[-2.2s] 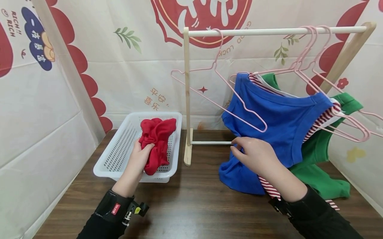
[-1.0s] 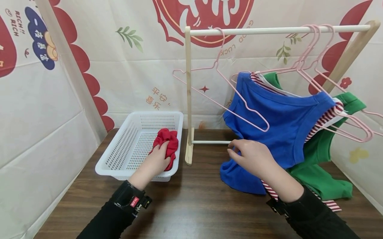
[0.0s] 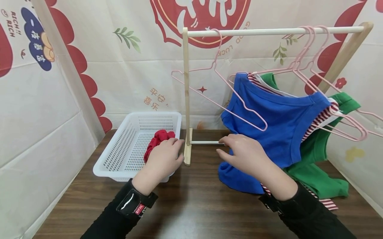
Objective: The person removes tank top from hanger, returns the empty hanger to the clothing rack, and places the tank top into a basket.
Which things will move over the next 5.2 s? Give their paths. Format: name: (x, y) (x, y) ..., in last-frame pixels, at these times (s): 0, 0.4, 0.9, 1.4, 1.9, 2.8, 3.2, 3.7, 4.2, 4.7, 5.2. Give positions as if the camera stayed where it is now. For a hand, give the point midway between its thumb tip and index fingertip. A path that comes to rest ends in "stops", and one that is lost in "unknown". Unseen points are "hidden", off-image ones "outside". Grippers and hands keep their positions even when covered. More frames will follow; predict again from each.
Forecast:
blue tank top: (272, 129) (272, 129) (272, 129) (272, 129) (267, 131) (267, 131) (265, 130) (263, 130) (257, 129) (252, 127) (256, 127)
pink hanger: (296, 79) (296, 79) (296, 79) (296, 79) (296, 79) (294, 79) (293, 79) (290, 78) (281, 79) (278, 71) (291, 75)
left hand: (189, 147) (203, 140) (211, 127) (203, 119) (200, 120) (199, 124) (201, 126) (200, 127) (200, 128) (202, 126) (204, 124)
right hand: (225, 148) (229, 142) (253, 123) (288, 106) (312, 96) (324, 102) (324, 108) (317, 107) (309, 104) (309, 102) (323, 111)

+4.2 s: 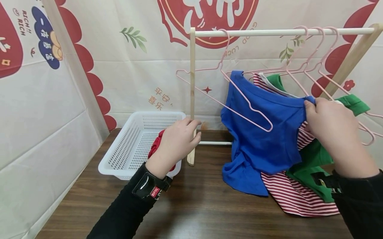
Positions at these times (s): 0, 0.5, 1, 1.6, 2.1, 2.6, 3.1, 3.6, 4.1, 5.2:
blue tank top: (266, 130) (261, 127) (265, 128) (261, 139) (257, 144) (252, 147) (247, 150) (246, 154) (243, 161) (227, 166)
pink hanger: (288, 80) (286, 72) (299, 76) (287, 92) (278, 102) (267, 111) (257, 119) (252, 122) (242, 128) (222, 133)
left hand: (206, 128) (208, 126) (210, 124) (212, 126) (211, 129) (206, 134) (202, 136) (197, 134) (200, 136) (184, 145)
right hand: (317, 106) (318, 104) (332, 113) (323, 128) (312, 133) unknown

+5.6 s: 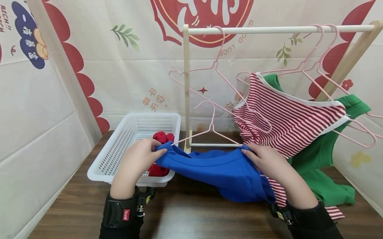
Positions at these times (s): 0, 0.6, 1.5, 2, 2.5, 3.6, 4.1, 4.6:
blue tank top: (218, 170) (218, 166) (226, 168) (228, 167) (231, 164) (234, 163) (236, 171) (235, 173)
pink hanger: (211, 133) (217, 130) (240, 140) (252, 138) (259, 135) (262, 131) (256, 136) (255, 137)
left hand: (170, 150) (170, 142) (189, 143) (194, 143) (187, 137) (186, 136) (194, 141) (192, 142)
right hand: (248, 150) (256, 149) (256, 144) (259, 141) (270, 136) (275, 133) (268, 136) (265, 138)

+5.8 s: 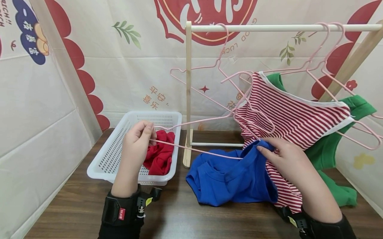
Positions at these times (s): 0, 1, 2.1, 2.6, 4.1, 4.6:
pink hanger: (224, 126) (211, 123) (213, 123) (210, 122) (230, 125) (254, 127)
left hand: (160, 129) (144, 126) (143, 125) (140, 124) (156, 129) (156, 129)
right hand: (265, 143) (267, 144) (264, 146) (264, 146) (291, 146) (315, 152)

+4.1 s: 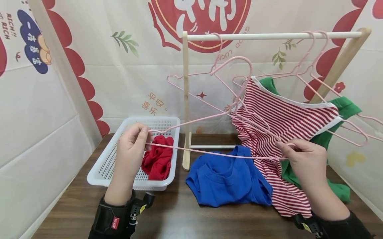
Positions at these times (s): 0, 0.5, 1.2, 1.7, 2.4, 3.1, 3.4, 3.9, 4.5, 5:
pink hanger: (226, 126) (249, 127) (291, 106) (305, 100) (300, 87) (260, 77) (249, 77) (235, 80) (230, 84) (229, 84)
left hand: (155, 132) (155, 132) (185, 144) (196, 152) (201, 156) (201, 153) (203, 153) (206, 154) stops
right hand: (285, 146) (308, 150) (329, 146) (341, 142) (337, 135) (307, 116) (298, 112) (285, 109) stops

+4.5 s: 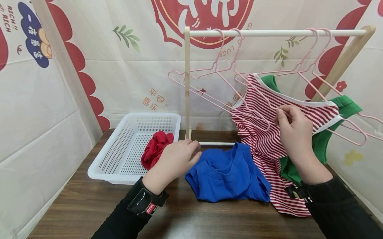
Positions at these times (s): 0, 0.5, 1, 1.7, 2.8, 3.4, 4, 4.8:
blue tank top: (228, 174) (228, 174) (228, 174) (228, 174) (228, 176) (228, 175) (229, 174) (200, 165)
left hand: (206, 152) (206, 153) (209, 153) (215, 170) (210, 188) (210, 179) (211, 162) (189, 132)
right hand: (284, 109) (286, 109) (280, 113) (244, 153) (242, 167) (245, 164) (251, 157) (250, 157)

